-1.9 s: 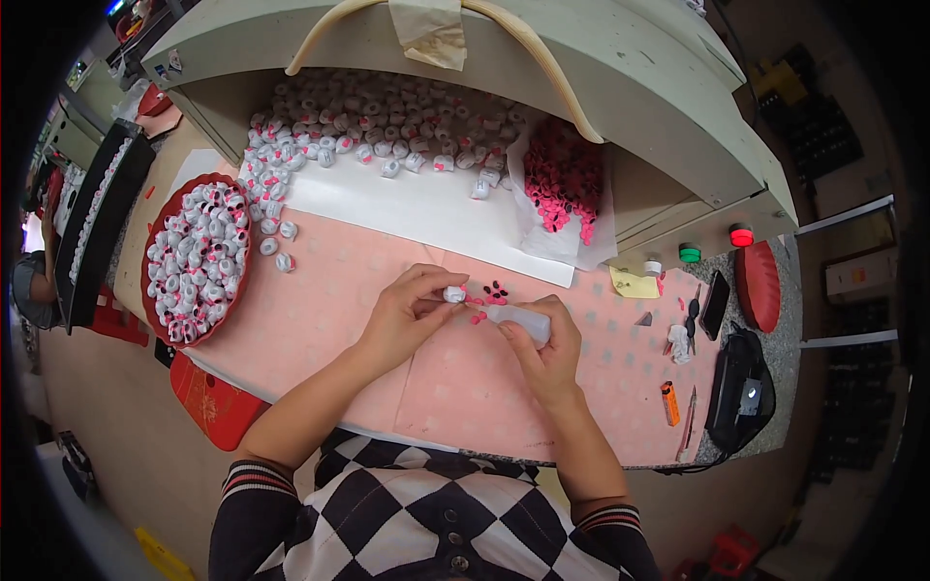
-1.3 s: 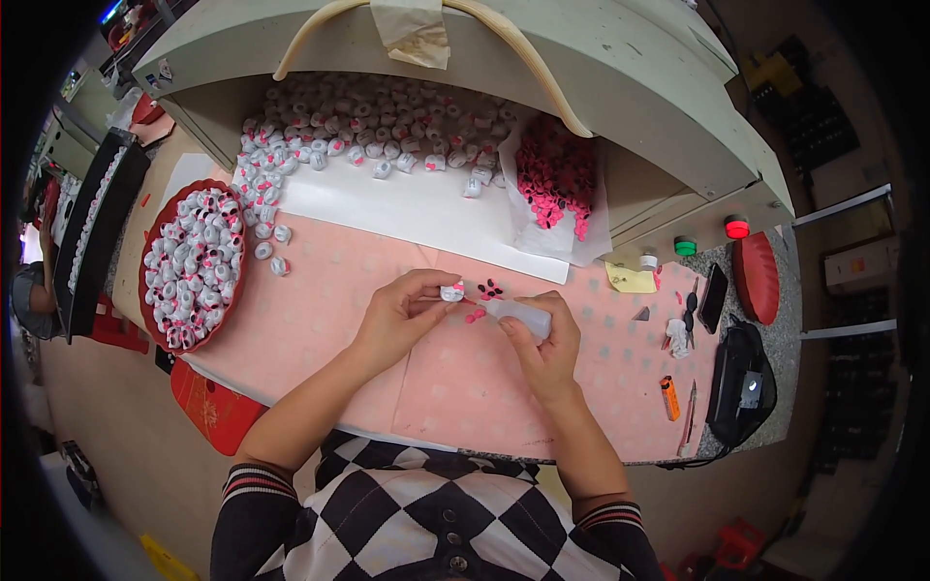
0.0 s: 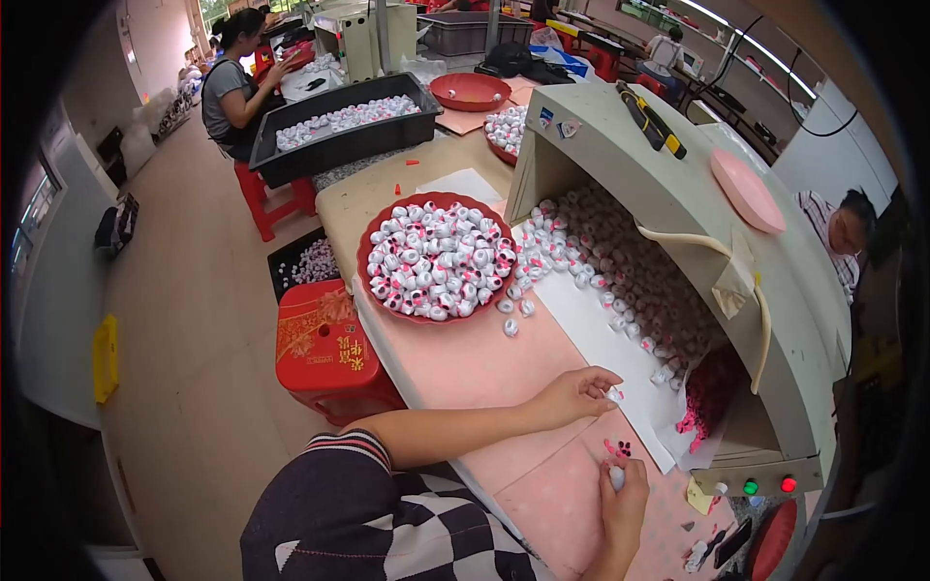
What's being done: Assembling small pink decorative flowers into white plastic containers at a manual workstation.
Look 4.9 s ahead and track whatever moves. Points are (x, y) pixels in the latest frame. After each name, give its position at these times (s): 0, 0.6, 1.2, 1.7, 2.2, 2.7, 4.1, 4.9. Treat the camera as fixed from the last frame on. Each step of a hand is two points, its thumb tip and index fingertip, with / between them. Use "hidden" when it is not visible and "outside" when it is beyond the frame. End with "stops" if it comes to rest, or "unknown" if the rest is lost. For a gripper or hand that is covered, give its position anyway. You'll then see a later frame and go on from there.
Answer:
translucent glue bottle: (616, 475) (636, 479) (626, 478) (628, 477) (636, 478) stops
small white plastic shell: (615, 394) (609, 442) (602, 459) (608, 456) (609, 459) hidden hidden hidden
small white plastic shell: (526, 306) (526, 306) (526, 306) (526, 306) (526, 306) hidden (601, 435) (602, 435)
left hand: (610, 404)/(622, 382) (595, 451)/(618, 435) (588, 459)/(616, 452) (598, 459)/(611, 452) (602, 454)/(614, 447) (524, 307)/(552, 298) (592, 446)/(605, 430) (592, 444)/(604, 428)
right hand: (606, 469)/(616, 465) (616, 468)/(619, 465) (601, 473)/(605, 473) (603, 467)/(618, 461) (616, 465)/(616, 458) (625, 471)/(639, 466) (630, 472)/(638, 472) (633, 473)/(642, 473)

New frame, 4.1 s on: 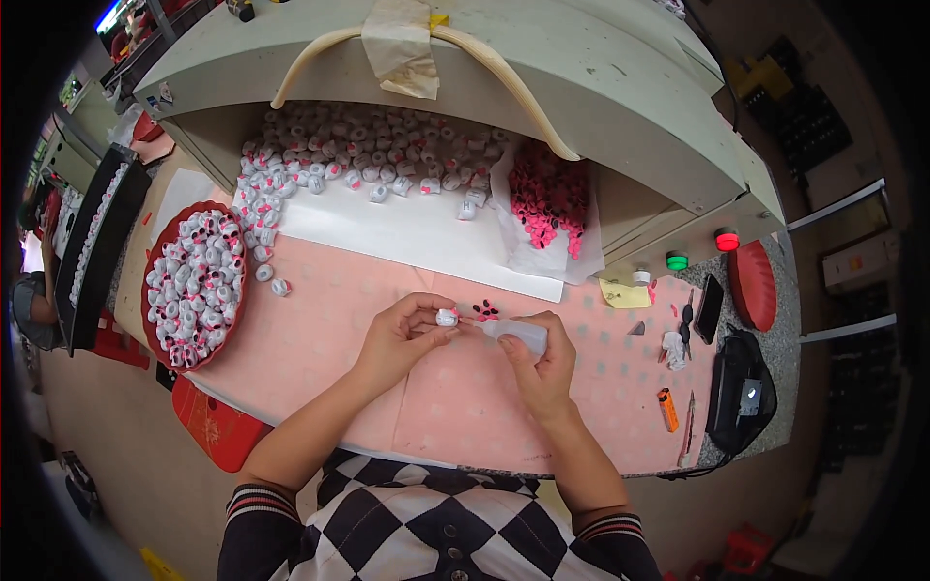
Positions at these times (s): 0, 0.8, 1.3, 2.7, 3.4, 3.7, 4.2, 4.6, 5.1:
translucent glue bottle: (519, 336) (522, 337) (521, 334) (534, 323) (526, 328) (512, 338) (522, 332) (513, 332) (508, 340)
small white plastic shell: (446, 317) (447, 315) (446, 316) (443, 311) (449, 313) (451, 315) (457, 324) (460, 330) (459, 332)
right hand: (503, 337)/(516, 328) (506, 337)/(519, 328) (506, 336)/(520, 327) (501, 327)/(506, 322) (487, 335)/(488, 323) (479, 338)/(480, 317) (498, 327)/(499, 325) (480, 338)/(480, 338) (474, 344)/(479, 342)

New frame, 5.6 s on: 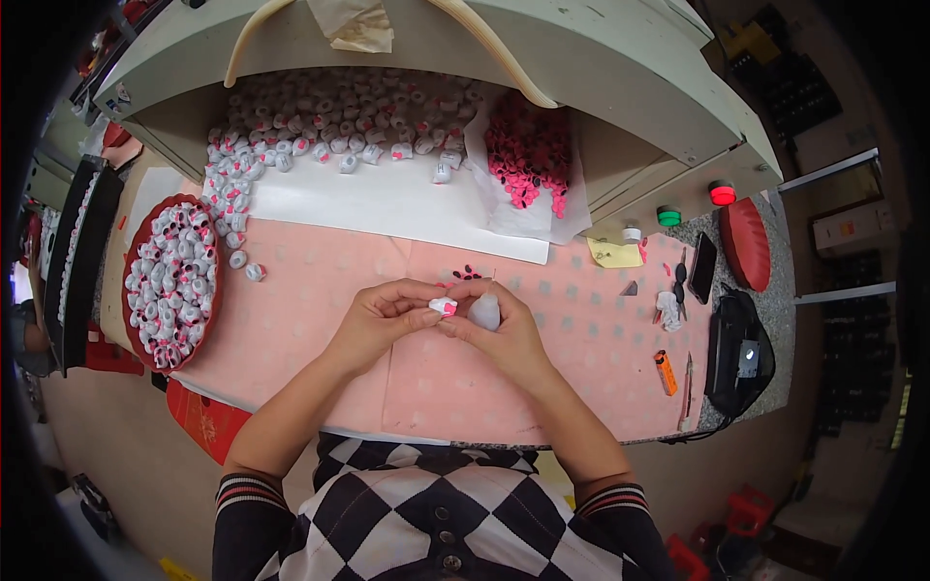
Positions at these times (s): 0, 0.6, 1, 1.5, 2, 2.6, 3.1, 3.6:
translucent glue bottle: (485, 311) (486, 315) (510, 305) (499, 300) (516, 293) (498, 303) stops
small white plastic shell: (443, 305) (445, 320) (251, 259) hidden hidden hidden hidden hidden
small white plastic shell: (254, 272) (254, 272) (261, 272) (270, 273) (428, 285) stops
left hand: (431, 316)/(440, 296) (433, 329)/(444, 313) (268, 280)/(259, 248) (284, 281)/(281, 263) (431, 299)/(436, 262) (434, 303)/(435, 275) stops
right hand: (447, 326)/(453, 298) (450, 337)/(457, 316) (474, 311)/(465, 294) (485, 313)/(491, 296) (509, 291)/(517, 282) (482, 308)/(499, 294) stops

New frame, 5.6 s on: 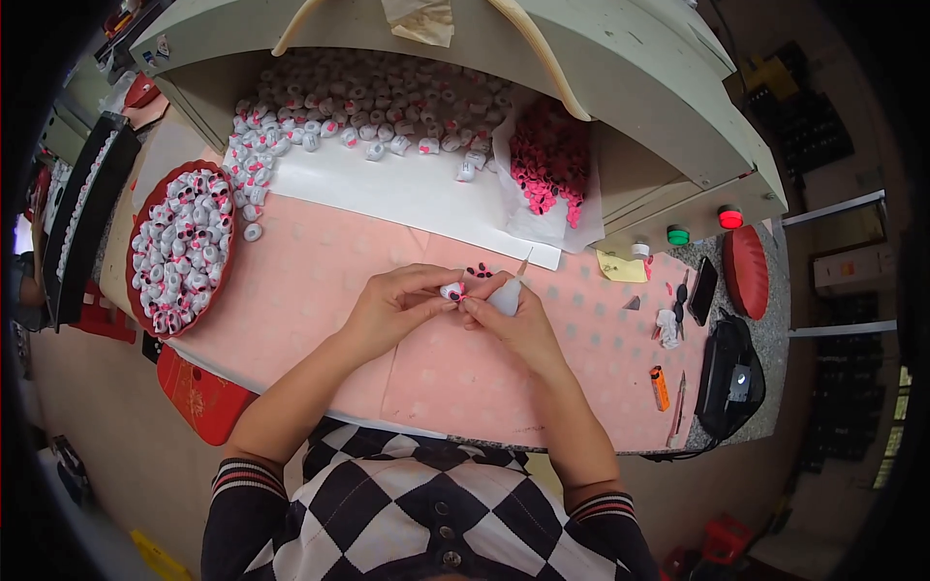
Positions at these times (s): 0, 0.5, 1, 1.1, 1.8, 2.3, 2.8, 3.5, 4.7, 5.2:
translucent glue bottle: (506, 296) (500, 300) (501, 302) (502, 303) (495, 286) (523, 285) (507, 300) (507, 299) (523, 285) (501, 295)
small white plastic shell: (375, 150) (375, 150) (375, 150) (375, 150) (375, 150) (412, 253) (434, 274) (437, 277) (428, 267) (419, 255)
left hand: (445, 304)/(461, 272) (445, 303)/(459, 284) (443, 301)/(457, 283) (445, 299)/(459, 282) (359, 160)/(356, 134) (420, 261)/(427, 233) (435, 289)/(443, 258) (435, 292)/(447, 263) (427, 286)/(430, 256) (418, 272)/(423, 242)
right hand: (471, 302)/(474, 298) (466, 304)/(473, 292) (457, 308)/(467, 295) (461, 306)/(466, 292) (476, 294)/(490, 277) (512, 290)/(522, 279) (493, 302)/(508, 292) (490, 302)/(506, 293) (507, 287)/(519, 279) (473, 291)/(482, 283)

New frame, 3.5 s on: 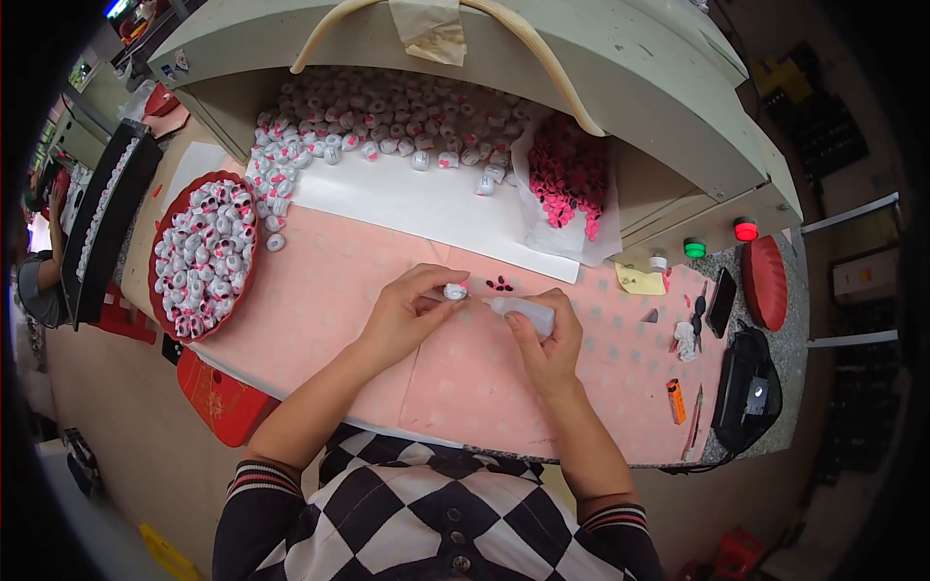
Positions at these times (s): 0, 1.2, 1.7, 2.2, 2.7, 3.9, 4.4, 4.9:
translucent glue bottle: (525, 312) (540, 298) (519, 308) (549, 301) (534, 295) (514, 312) (511, 315) (532, 303)
small white plastic shell: (455, 290) (447, 281) (437, 270) (427, 256) (403, 251) (469, 306) (465, 310) hidden
tiny pink and black insert: hidden hidden (484, 290) (498, 288) (511, 287) (480, 308) (481, 313) hidden
left hand: (454, 304)/(466, 275) (446, 298)/(449, 268) (438, 285)/(443, 255) (423, 268)/(428, 233) (417, 261)/(418, 229) (458, 316)/(473, 294) (457, 314)/(469, 298) (252, 222)/(232, 196)
right hand: (508, 315)/(524, 306) (525, 300)/(537, 293) (492, 304)/(500, 296) (522, 296)/(526, 286) (523, 291)/(530, 282) (479, 319)/(489, 302) (473, 323)/(482, 309) (510, 298)/(521, 281)

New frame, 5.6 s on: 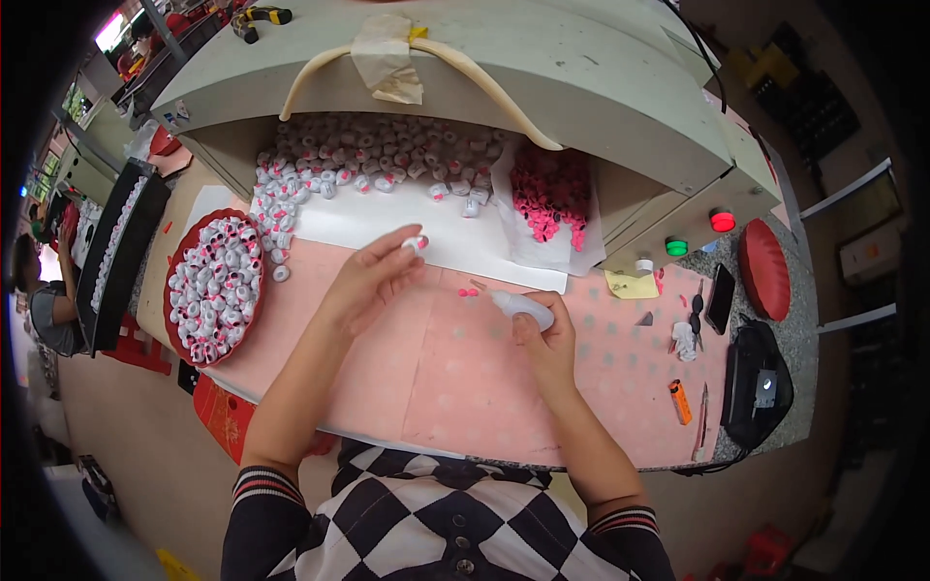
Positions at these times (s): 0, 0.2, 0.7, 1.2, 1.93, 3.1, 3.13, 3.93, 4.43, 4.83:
translucent glue bottle: (523, 308) (522, 315) (506, 323) (508, 324) (511, 325) (490, 320) (489, 321) (521, 319) (505, 324) (502, 330)
small white plastic shell: (416, 244) (433, 295) (438, 305) (440, 306) (442, 306) (420, 284) (418, 284) (437, 301) (459, 323) (458, 326)
tiny pink and black insert: hidden hidden hidden hidden hidden hidden hidden (486, 309) (463, 328) (469, 328)
left hand: (404, 249)/(414, 229) (429, 303)/(434, 278) (440, 318)/(442, 288) (441, 321)/(445, 290) (443, 322)/(444, 296) (424, 299)/(422, 277) (422, 298)/(420, 276) (435, 312)/(437, 279) (454, 335)/(464, 305) (453, 340)/(465, 313)
right hand: (515, 313)/(518, 305) (511, 319)/(518, 309) (495, 327)/(506, 317) (493, 329)/(506, 318) (495, 328)/(508, 318) (488, 313)/(488, 293) (486, 316)/(484, 296) (493, 322)/(499, 311) (475, 334)/(480, 330) (470, 341)/(482, 330)

